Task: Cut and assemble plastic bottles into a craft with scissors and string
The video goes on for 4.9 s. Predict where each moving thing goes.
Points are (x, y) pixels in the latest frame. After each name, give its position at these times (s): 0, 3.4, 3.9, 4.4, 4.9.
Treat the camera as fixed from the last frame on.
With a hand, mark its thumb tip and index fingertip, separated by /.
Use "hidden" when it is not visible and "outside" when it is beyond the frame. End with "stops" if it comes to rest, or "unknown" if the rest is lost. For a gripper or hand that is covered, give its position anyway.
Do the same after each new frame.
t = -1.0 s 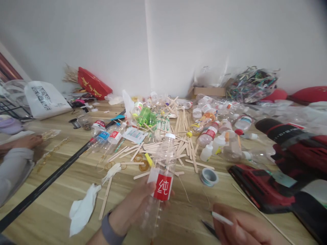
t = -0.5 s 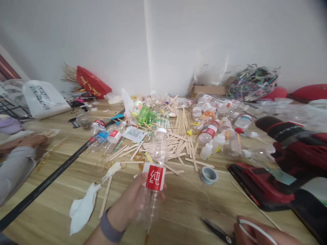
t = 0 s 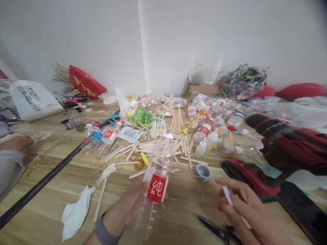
clear plastic bottle with red label and skewer: (157, 187) (144, 187) (151, 190) (156, 192) (155, 189)
black scissors: (223, 233) (221, 220) (186, 211) (184, 211) (183, 203)
left hand: (149, 182)/(161, 189) (135, 172)/(158, 179) (141, 178)/(164, 192) (146, 182)/(167, 194) (146, 175)/(170, 198)

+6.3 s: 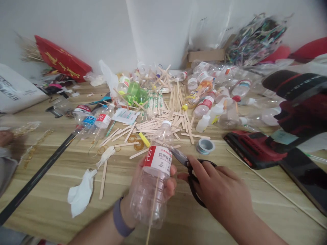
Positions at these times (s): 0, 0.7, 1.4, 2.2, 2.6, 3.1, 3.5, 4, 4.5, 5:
clear plastic bottle with red label and skewer: (156, 169) (156, 168) (160, 171) (162, 175) (164, 177) (162, 180) (163, 176) (162, 176) (163, 179) (164, 179)
black scissors: (192, 171) (196, 169) (200, 167) (215, 163) (218, 165) (238, 188) (213, 207) (233, 167) (227, 163) (225, 160)
left hand: (152, 154)/(171, 170) (150, 152)/(169, 167) (153, 154)/(174, 173) (157, 157)/(178, 171) (156, 157)/(181, 175) (153, 159)/(173, 187) (151, 161)/(174, 174) (158, 157)/(173, 183) (161, 163)/(177, 185) (160, 161)/(183, 174)
right hand: (190, 170)/(190, 158) (192, 169)/(193, 159) (197, 168)/(197, 156) (220, 171)/(207, 152) (227, 170)/(209, 154) (220, 195)/(211, 181) (211, 216)/(195, 209) (241, 174)/(223, 153) (249, 165)/(215, 150) (255, 162)/(213, 150)

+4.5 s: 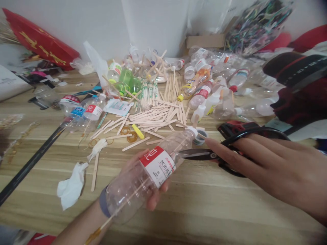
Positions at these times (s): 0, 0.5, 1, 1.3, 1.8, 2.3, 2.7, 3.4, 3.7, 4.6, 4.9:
clear plastic bottle with red label and skewer: (154, 170) (155, 171) (156, 174) (156, 179) (158, 180) (160, 183) (160, 186) (161, 197) (162, 198) (159, 184) (159, 184)
black scissors: (220, 153) (218, 150) (219, 151) (223, 153) (232, 159) (222, 152) (218, 156) (215, 168) (216, 170) (211, 161) (210, 161)
left hand: (153, 155)/(169, 176) (152, 152)/(175, 165) (155, 156)/(173, 176) (157, 157)/(182, 185) (154, 159)/(173, 194) (155, 161)/(179, 191) (157, 161)/(183, 185) (157, 166)/(167, 217) (159, 171)/(177, 217) (156, 159)/(180, 192) (157, 160)/(179, 196)
right hand: (242, 155)/(208, 140) (248, 151)/(207, 140) (249, 149)/(209, 144) (248, 154)/(209, 149) (251, 156)/(216, 155) (229, 150)/(213, 152) (228, 154)/(206, 154) (225, 172)/(206, 166) (230, 175)/(209, 170) (222, 161)/(210, 158) (219, 160)/(204, 156)

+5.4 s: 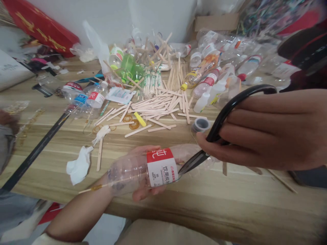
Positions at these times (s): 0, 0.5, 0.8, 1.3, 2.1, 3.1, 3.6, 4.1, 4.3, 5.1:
clear plastic bottle with red label and skewer: (159, 168) (160, 170) (160, 170) (149, 144) (148, 144) (150, 147) (150, 142) (151, 144) (155, 146) (160, 146)
black scissors: (211, 144) (212, 147) (213, 150) (212, 161) (192, 163) (190, 170) (205, 170) (212, 160) (219, 160) (219, 160)
left hand: (159, 148)/(178, 175) (160, 148)/(176, 177) (159, 146)/(177, 177) (141, 128)/(165, 136) (141, 129)/(160, 150) (142, 130)/(161, 151) (141, 130)/(162, 144) (139, 134)/(163, 144) (145, 139)/(165, 134) (155, 144)/(167, 134)
right hand: (223, 147)/(199, 139) (229, 156)/(206, 145) (225, 151)/(204, 146) (211, 173)/(199, 150) (179, 170)/(185, 158) (174, 178)/(177, 166) (189, 170)/(189, 158) (214, 159)/(208, 151) (181, 152)/(175, 148) (169, 148)/(171, 152)

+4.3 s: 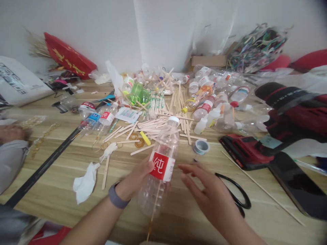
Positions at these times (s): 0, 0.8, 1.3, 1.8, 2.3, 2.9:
clear plastic bottle with red label and skewer: (160, 167) (165, 167) (159, 162) (152, 161) (148, 161) (143, 144)
thin tan string: hidden hidden (176, 179) (171, 170) stops
left hand: (153, 161)/(169, 156) (161, 166)/(170, 155) (157, 159)/(164, 150) (146, 153)/(164, 148) (139, 153)/(162, 156) (136, 138)/(152, 137)
right hand: (184, 174)/(178, 170) (173, 169)/(174, 173) (175, 163)/(176, 171) (170, 166)/(171, 175) (170, 170)/(170, 177) (174, 169)/(174, 175)

